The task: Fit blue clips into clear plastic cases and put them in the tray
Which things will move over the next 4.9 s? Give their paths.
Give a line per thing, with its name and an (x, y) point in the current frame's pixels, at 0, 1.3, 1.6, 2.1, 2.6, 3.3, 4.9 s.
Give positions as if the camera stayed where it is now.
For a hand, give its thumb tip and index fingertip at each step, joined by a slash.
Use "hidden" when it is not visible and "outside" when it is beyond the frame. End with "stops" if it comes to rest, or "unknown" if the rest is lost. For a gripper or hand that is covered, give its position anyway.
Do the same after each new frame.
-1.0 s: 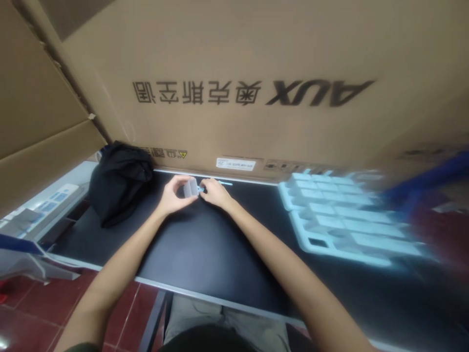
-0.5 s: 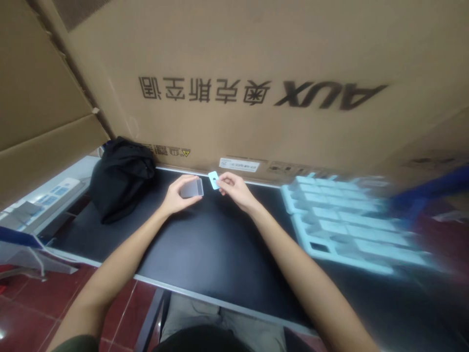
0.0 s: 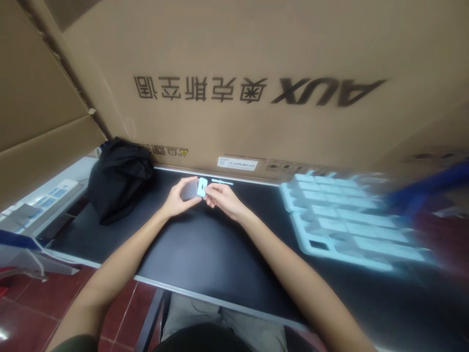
clear plastic case: (191, 191) (192, 198) (189, 199) (200, 195) (279, 217) (325, 240) hidden
light blue slotted lid: (202, 187) (198, 196) (194, 198) (208, 192) (296, 211) (344, 238) hidden
light blue plastic stick: (223, 181) (219, 181) (220, 179) (219, 185) (302, 205) hidden hidden
light blue slotted tray: (350, 242) (350, 242) (350, 242) (350, 242) (350, 242) (350, 242) (235, 195)
light blue slotted tray: (326, 196) (326, 196) (326, 196) (326, 196) (326, 196) (326, 196) (335, 224)
left hand: (199, 200)/(197, 178) (198, 204)/(203, 193) (197, 205)/(200, 195) (208, 206)/(204, 183) (289, 243)/(284, 203) (323, 252)/(316, 237) (210, 206)/(210, 196)
right hand: (202, 189)/(205, 196) (226, 188)/(221, 182) (222, 187)/(221, 184) (210, 192)/(214, 188) (289, 213)/(284, 205) (342, 241)/(330, 231) (347, 236)/(364, 244)

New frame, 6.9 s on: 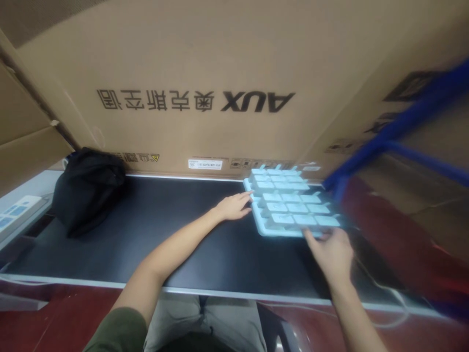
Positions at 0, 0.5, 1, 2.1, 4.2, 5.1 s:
light blue slotted tray: (296, 216) (295, 216) (296, 215) (284, 212) stops
light blue slotted lid: hidden hidden hidden (223, 185) (198, 183) (196, 182)
light blue plastic stick: hidden hidden hidden (204, 189) hidden (187, 177)
light blue slotted lid: hidden hidden hidden hidden (302, 221) (249, 198)
left hand: (250, 210)/(252, 204) (257, 216)/(254, 204) (257, 216)/(254, 204) (194, 188)/(194, 186) (193, 186)/(193, 188) (215, 186)/(219, 183)
right hand: (304, 227)/(321, 233) (303, 228)/(318, 232) (304, 228)/(320, 232) (222, 193)/(230, 184) (282, 228)/(301, 233) unknown

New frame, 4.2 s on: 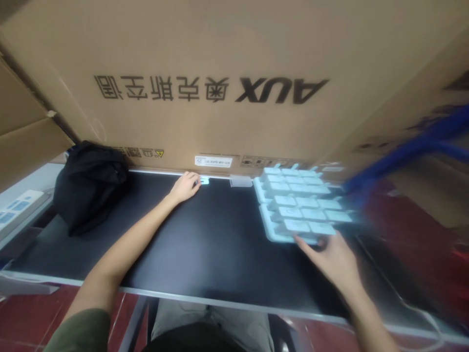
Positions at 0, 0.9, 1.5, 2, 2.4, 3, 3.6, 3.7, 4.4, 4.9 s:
clear plastic case: hidden hidden (233, 189) (208, 174) (238, 184) (242, 192) stops
clear plastic case: hidden hidden hidden hidden hidden hidden (297, 235) (297, 235) (303, 236) (249, 217)
light blue slotted lid: (321, 229) (262, 200) (229, 185) (201, 181) (204, 181) hidden hidden hidden hidden hidden
light blue plastic stick: hidden hidden (192, 182) (200, 186) (205, 189) (205, 189) (205, 189) (205, 189) (205, 186) (202, 186)
light blue slotted lid: hidden hidden hidden hidden hidden hidden (297, 226) (297, 226) (304, 227) (246, 208)
light blue plastic stick: hidden hidden hidden hidden hidden hidden hidden hidden (307, 222) (242, 202)
left hand: (199, 184)/(199, 186) (225, 189)/(229, 185) (193, 182)/(194, 183) (193, 188)/(197, 184) (198, 191)/(200, 185) (216, 188)/(217, 189) (202, 184)/(201, 184) (203, 185)/(200, 184) (201, 187)/(201, 185) (198, 184)/(199, 180)

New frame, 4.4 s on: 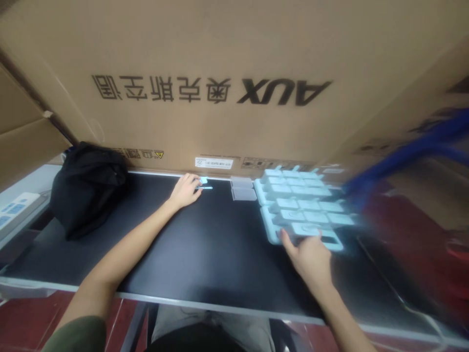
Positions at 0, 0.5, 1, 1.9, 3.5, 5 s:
clear plastic case: (305, 240) (251, 220) (211, 179) (245, 208) stops
light blue slotted lid: (306, 230) (248, 211) (208, 178) (201, 183) (213, 194) hidden
light blue plastic stick: (309, 225) (244, 205) (197, 179) hidden hidden hidden
left hand: (201, 189)/(201, 187) (198, 186)/(200, 182) (189, 180)/(190, 179) (179, 192)/(181, 188) (207, 200)/(210, 198) (193, 183)/(193, 184)
right hand: (281, 229)/(293, 236) (243, 222)/(249, 211) (204, 185)/(213, 175) (246, 214)/(239, 201) unknown

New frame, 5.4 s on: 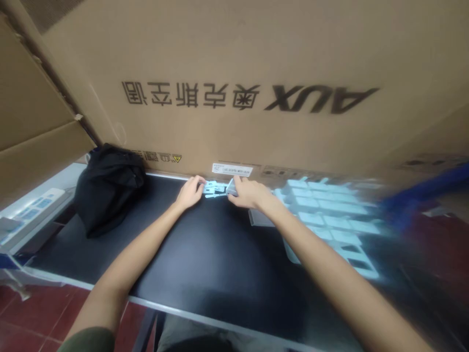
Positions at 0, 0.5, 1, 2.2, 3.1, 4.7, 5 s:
clear plastic case: (261, 218) (261, 218) (261, 218) (266, 216) (271, 217) stops
clear plastic case: (233, 188) (218, 182) (263, 183) (264, 189) stops
clear plastic case: hidden hidden hidden hidden (353, 250) (376, 263) (272, 238)
light blue slotted lid: (229, 187) (208, 185) hidden hidden hidden hidden hidden
light blue slotted lid: hidden hidden hidden hidden (352, 238) (378, 247) (263, 228)
light blue plastic stick: hidden hidden hidden hidden hidden (392, 242) (257, 217)
left hand: (202, 185)/(206, 183) (201, 183)/(204, 183) (212, 194)/(210, 191) (196, 198)/(196, 195) (217, 202)/(218, 201) (275, 219)/(272, 208) (263, 224)/(258, 223)
right hand: (230, 195)/(235, 184) (211, 187)/(220, 175) (260, 190)/(258, 179) (269, 226)/(264, 226) (330, 245)/(356, 235) (333, 253)/(352, 243) (264, 240)/(269, 224)

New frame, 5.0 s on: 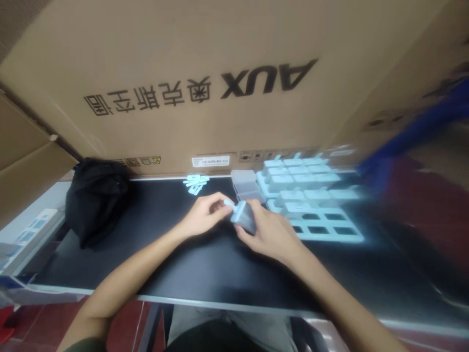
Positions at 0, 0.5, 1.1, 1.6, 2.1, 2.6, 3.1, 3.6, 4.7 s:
clear plastic case: (247, 220) (218, 192) (227, 185) (217, 197) (234, 186) (245, 184) stops
clear plastic case: (296, 215) (296, 215) (296, 215) (296, 215) (296, 215) (296, 215) (296, 215) (299, 216) (236, 224)
light blue slotted lid: (238, 212) (213, 190) hidden hidden hidden hidden hidden hidden hidden
light blue plastic stick: (229, 203) (189, 182) hidden hidden hidden hidden hidden hidden hidden
light blue slotted lid: (298, 206) (298, 206) (298, 206) (298, 206) (298, 206) (298, 206) (298, 206) (300, 206) (230, 216)
left hand: (231, 208)/(231, 208) (188, 183)/(189, 183) (186, 189)/(189, 185) (190, 192)/(190, 189) (189, 195)/(191, 193) (192, 198)/(197, 197) (237, 193)/(239, 189) (236, 194)/(241, 189) (229, 206)/(229, 208)
right hand: (240, 223)/(244, 208) (213, 196)/(220, 188) (227, 177)/(227, 175) (230, 198)/(223, 185) (238, 192)/(229, 181) (259, 182)/(256, 175) (321, 214)/(319, 213) (281, 211)/(296, 221) (230, 230)/(235, 219)

